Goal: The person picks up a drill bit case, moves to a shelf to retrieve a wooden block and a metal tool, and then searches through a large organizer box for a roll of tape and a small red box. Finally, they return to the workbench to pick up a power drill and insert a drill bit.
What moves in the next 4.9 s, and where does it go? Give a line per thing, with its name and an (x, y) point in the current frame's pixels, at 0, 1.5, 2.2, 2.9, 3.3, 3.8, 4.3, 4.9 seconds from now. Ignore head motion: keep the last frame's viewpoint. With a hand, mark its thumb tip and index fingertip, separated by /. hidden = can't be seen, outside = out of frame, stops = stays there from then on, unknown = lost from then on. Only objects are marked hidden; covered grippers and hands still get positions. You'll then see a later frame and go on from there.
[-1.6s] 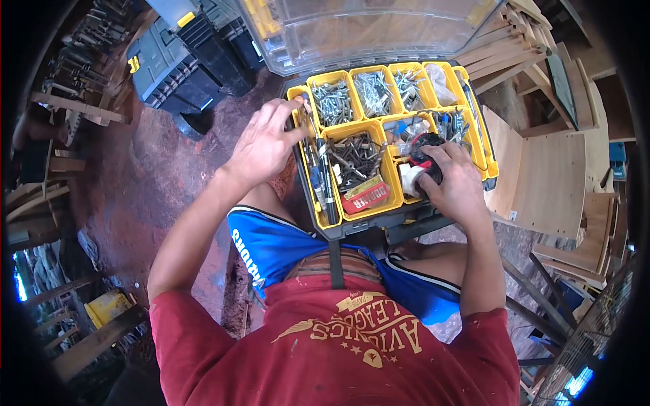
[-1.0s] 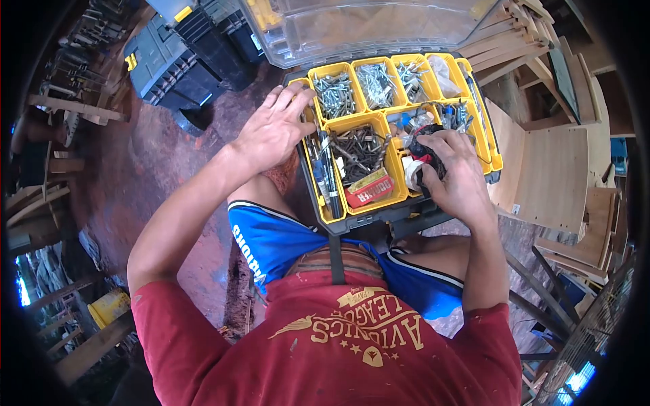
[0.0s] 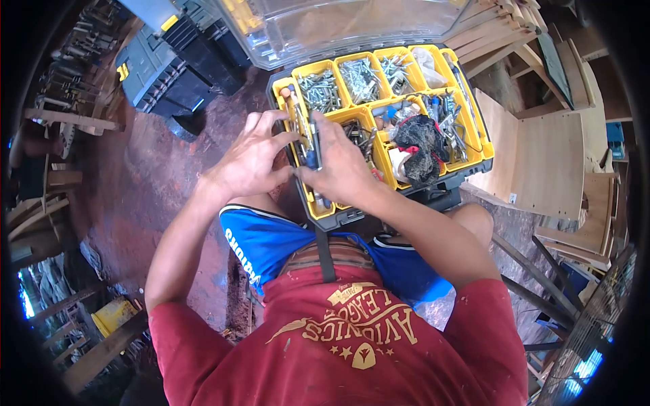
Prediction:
bunch of markers and pens: (313, 147) (399, 117) (396, 98) (406, 118) (370, 173) (342, 181) stops
left hand: (283, 167)/(297, 136) (303, 163)/(305, 141) (298, 165)/(307, 139) (311, 176)/(311, 148) (322, 191)/(312, 162) (298, 169)/(304, 154) (285, 125)/(289, 113) (293, 152)/(302, 134)
right hand: (304, 172)/(323, 115) (385, 123)/(384, 83) (378, 98)/(384, 73) (391, 121)/(397, 93) (349, 184)/(352, 158) (329, 187)/(336, 179) (333, 191)/(338, 182) (334, 191)/(340, 181)

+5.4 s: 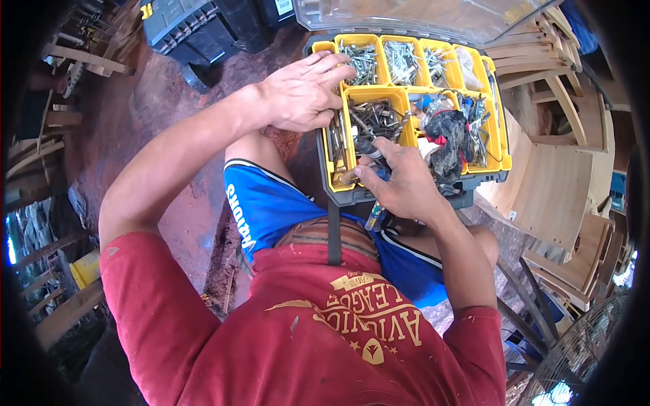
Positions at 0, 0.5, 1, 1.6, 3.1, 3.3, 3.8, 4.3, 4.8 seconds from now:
bunch of markers and pens: (378, 171) (382, 160) (385, 154) (389, 154) (390, 153) (390, 153) (387, 148) (381, 145) (363, 137)
left hand: (327, 114)/(332, 103) (321, 109)/(333, 95) (328, 110)/(332, 103) (328, 94)/(327, 91) (334, 122)/(328, 92) (333, 118)/(328, 89) (338, 117)/(329, 88) (332, 121)/(334, 89) (330, 117)/(338, 91)
right hand: (363, 170)/(372, 161) (370, 160)/(378, 152) (372, 151)/(385, 141) (375, 151)/(383, 143) (377, 148)/(386, 142) (378, 147)/(387, 143) (376, 143)/(385, 137) (372, 148)/(382, 138) (376, 150)/(382, 141)

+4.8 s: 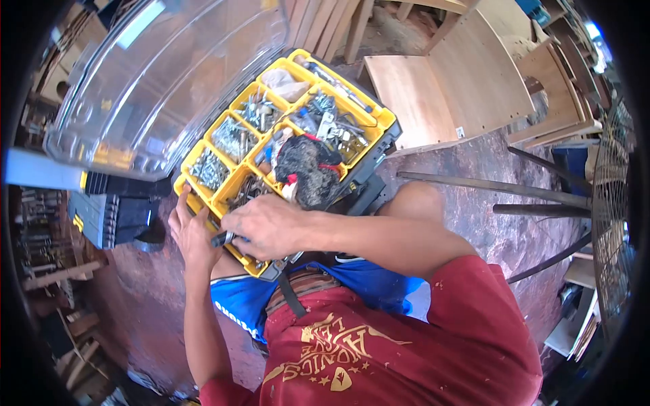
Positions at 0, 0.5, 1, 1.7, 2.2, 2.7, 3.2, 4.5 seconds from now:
clear plastic organizer lid: (168, 83) (168, 83) (168, 83) (168, 83) (168, 83) (272, 151) (256, 130) (231, 148)
bunch of markers and pens: (229, 239) (221, 244) (231, 221) (209, 220) (217, 233) (226, 246) (236, 260) hidden
left hand: (219, 227)/(209, 205) (207, 218)/(197, 207) (195, 221)/(189, 225) (209, 270)/(205, 262) (234, 254)/(221, 245) (199, 262)/(166, 245) (173, 250)/(152, 228) (226, 268)/(209, 267)
right hand: (238, 243)/(239, 230) (241, 238)/(237, 231) (228, 232)/(233, 219) (195, 221)/(198, 189) (232, 221)/(222, 204) (222, 223)/(204, 205) (220, 237)/(205, 214) (314, 177)/(305, 154)

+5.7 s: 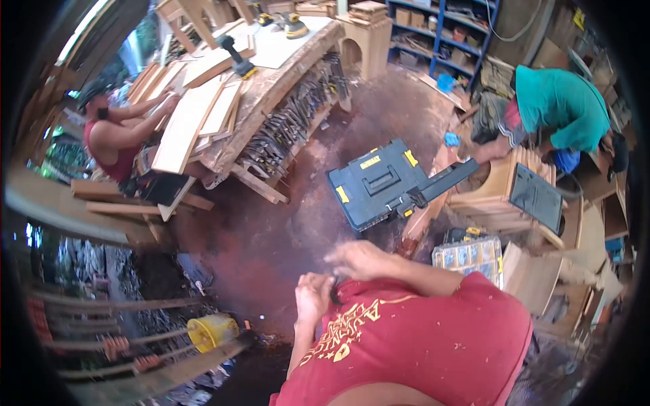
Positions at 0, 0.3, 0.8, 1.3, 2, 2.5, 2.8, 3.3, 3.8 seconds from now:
thin metal drill bit: (323, 276) (264, 209) (251, 97) (285, 3) outside outside (261, 7) (260, 3) (258, 2)
left hand: (329, 282)/(328, 278) (268, 211)/(271, 208) (250, 99)/(256, 99) (288, 4)/(291, 3) outside outside/(275, 1) (259, 6)/(257, 8) (259, 3)/(255, 5) (257, 2)/(254, 3)
right hand: (337, 271)/(329, 259) (322, 183)/(324, 175) (375, 220)/(372, 227) (401, 125)/(402, 129) (365, 20)/(363, 20) (330, 9)/(329, 11) (286, 3)/(279, 4) (262, 8)/(253, 12) (272, 8)/(267, 11)

